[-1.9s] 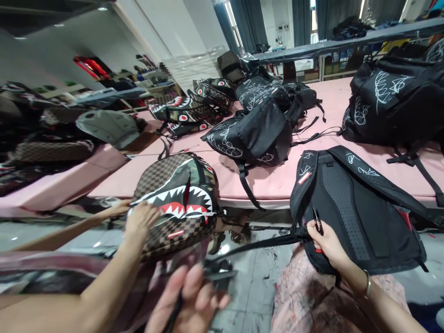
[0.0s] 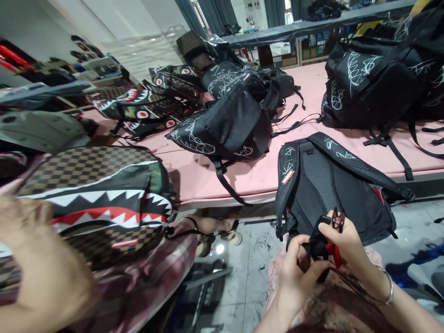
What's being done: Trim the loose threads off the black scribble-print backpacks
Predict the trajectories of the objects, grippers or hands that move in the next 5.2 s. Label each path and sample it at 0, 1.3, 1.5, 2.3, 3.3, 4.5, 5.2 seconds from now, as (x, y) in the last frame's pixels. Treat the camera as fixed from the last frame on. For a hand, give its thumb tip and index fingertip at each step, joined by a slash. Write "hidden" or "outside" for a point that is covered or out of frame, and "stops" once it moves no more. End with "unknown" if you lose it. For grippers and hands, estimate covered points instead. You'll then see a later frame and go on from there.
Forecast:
black scribble-print backpack: (330, 190) (328, 192) (328, 190) (319, 204) hidden (293, 185) (292, 190)
red-handled thread snips: (336, 235) (337, 237) (334, 239) (306, 172) (291, 171) (287, 173) (284, 176)
left hand: (321, 257)/(314, 245) (308, 242)/(306, 237) (301, 245)/(301, 242) (279, 197)/(284, 187) unknown
right hand: (318, 226)/(329, 231) (324, 237)/(318, 234) (329, 241)/(323, 238) (305, 174)/(302, 171) (290, 175)/(285, 175) (286, 178)/(281, 180) (283, 181)/(279, 183)

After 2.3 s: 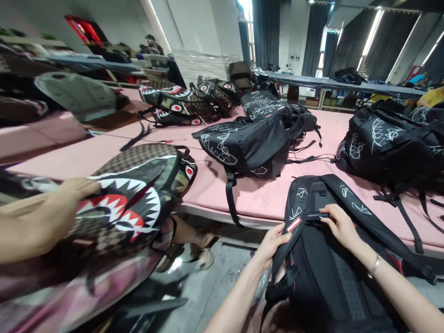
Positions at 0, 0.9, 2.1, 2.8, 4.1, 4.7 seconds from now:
black scribble-print backpack: (336, 259) hidden (312, 228) (311, 233) (320, 242) (324, 245)
red-handled thread snips: (325, 216) (310, 210) (304, 211) (302, 213) (321, 233) (324, 236)
right hand: (324, 218)/(321, 213) (308, 214)/(302, 212) (302, 216)/(296, 216) (301, 219)/(295, 219) (325, 239)/(321, 229) (329, 238)/(322, 230)

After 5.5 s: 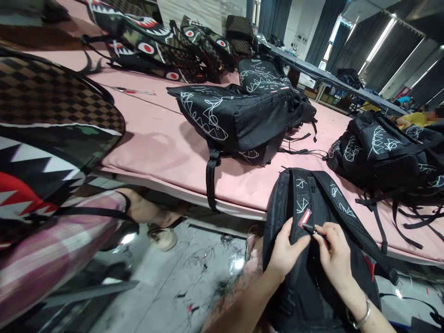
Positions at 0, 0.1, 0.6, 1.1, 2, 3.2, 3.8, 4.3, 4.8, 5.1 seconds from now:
black scribble-print backpack: (319, 250) (317, 251) (318, 249) (318, 250) (317, 247) (316, 244) (309, 240) (308, 239) (309, 241) (313, 247)
red-handled thread snips: (318, 232) (325, 230) (323, 233) (325, 237) (322, 233) (306, 213) (301, 207) (296, 209) (290, 214) (319, 224)
left hand: (309, 236)/(303, 218) (304, 228)/(303, 219) (301, 227)/(302, 220) (302, 227)/(302, 220) (300, 228)/(302, 220) (278, 237)/(283, 218) (274, 234)/(282, 219) (276, 235)/(283, 219) (276, 235)/(283, 222) (270, 232)/(273, 219)
right hand: (321, 235)/(316, 229) (323, 232)/(320, 228) (318, 230)/(318, 231) (316, 232)/(315, 232) (315, 230)/(314, 230) (302, 215)/(302, 213) (296, 212)/(295, 210) (290, 217)/(289, 214) (282, 221)/(282, 219) (310, 222)/(307, 220)

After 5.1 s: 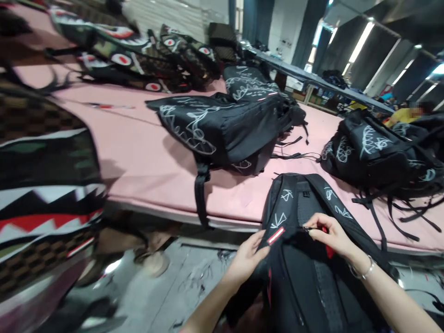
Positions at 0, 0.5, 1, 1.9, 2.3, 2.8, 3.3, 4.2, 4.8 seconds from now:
black scribble-print backpack: (316, 259) (318, 257) (319, 253) (332, 253) (335, 255) (334, 254) (334, 253) (337, 253) (328, 250)
red-handled thread snips: (321, 235) (428, 302) (403, 325) (371, 319) (383, 299) (387, 285) (392, 284) (362, 322) (361, 330)
left hand: (270, 248)/(271, 232) outside/(326, 319) (266, 289)/(287, 281) (348, 292)/(352, 299) (350, 286)/(342, 285) (352, 286)/(348, 292) (351, 283)/(348, 287) (348, 267)/(340, 281) (341, 264)/(334, 267)
right hand: (310, 234)/(308, 232) (408, 283)/(395, 269) (389, 315)/(377, 293) (347, 318)/(347, 308) (383, 298)/(372, 291) (371, 290)/(375, 298) (379, 288)/(377, 292) (349, 314)/(348, 314) (359, 326)/(357, 296)

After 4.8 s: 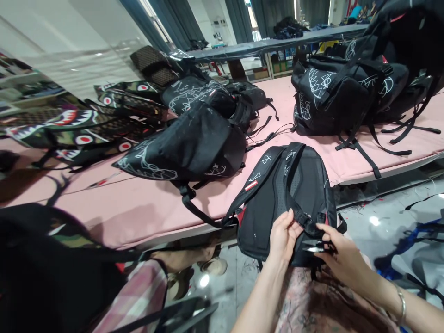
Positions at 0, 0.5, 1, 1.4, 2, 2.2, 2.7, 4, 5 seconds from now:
red-handled thread snips: (325, 247) (330, 219) (327, 216) (329, 218) (329, 233) (330, 229) (337, 222) (345, 252) (358, 267)
left hand: (295, 210)/(296, 213) (300, 212)/(299, 220) (299, 212)/(298, 221) (300, 213)/(299, 220) (309, 208)/(306, 220) (311, 210)/(309, 222) (307, 216)/(307, 226) (305, 217)/(304, 223) (355, 295)/(365, 289)
right hand: (325, 245)/(319, 226) (324, 220)/(318, 216) (325, 218)/(321, 217) (324, 221)/(318, 217) (323, 224)/(322, 220) (326, 226)/(326, 222) (334, 224)/(329, 220) (341, 251)/(334, 246) (337, 263)/(344, 270)

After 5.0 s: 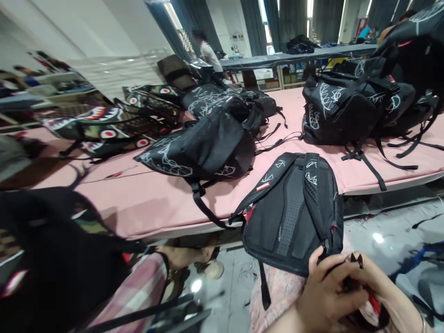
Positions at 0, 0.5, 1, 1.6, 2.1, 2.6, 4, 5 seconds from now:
black scribble-print backpack: (294, 215) (294, 217) (296, 216) (294, 209) (295, 207) (298, 208) stops
red-handled thread snips: (362, 276) (349, 268) (361, 268) (320, 250) (324, 249) (332, 250) (329, 243) (366, 232)
left hand: (359, 302)/(369, 296) (287, 252)/(285, 254) (269, 235)/(269, 230) (308, 253)/(308, 257) (307, 252)/(306, 254) (314, 257)/(315, 252) (308, 252)/(313, 246) (337, 199)/(338, 198)
right hand: (341, 270)/(347, 278) (331, 262)/(343, 283) (353, 267)/(351, 260) (320, 251)/(311, 248) (325, 250)/(317, 250) (313, 234)/(323, 242) (328, 244)/(321, 242) (358, 214)/(355, 214)

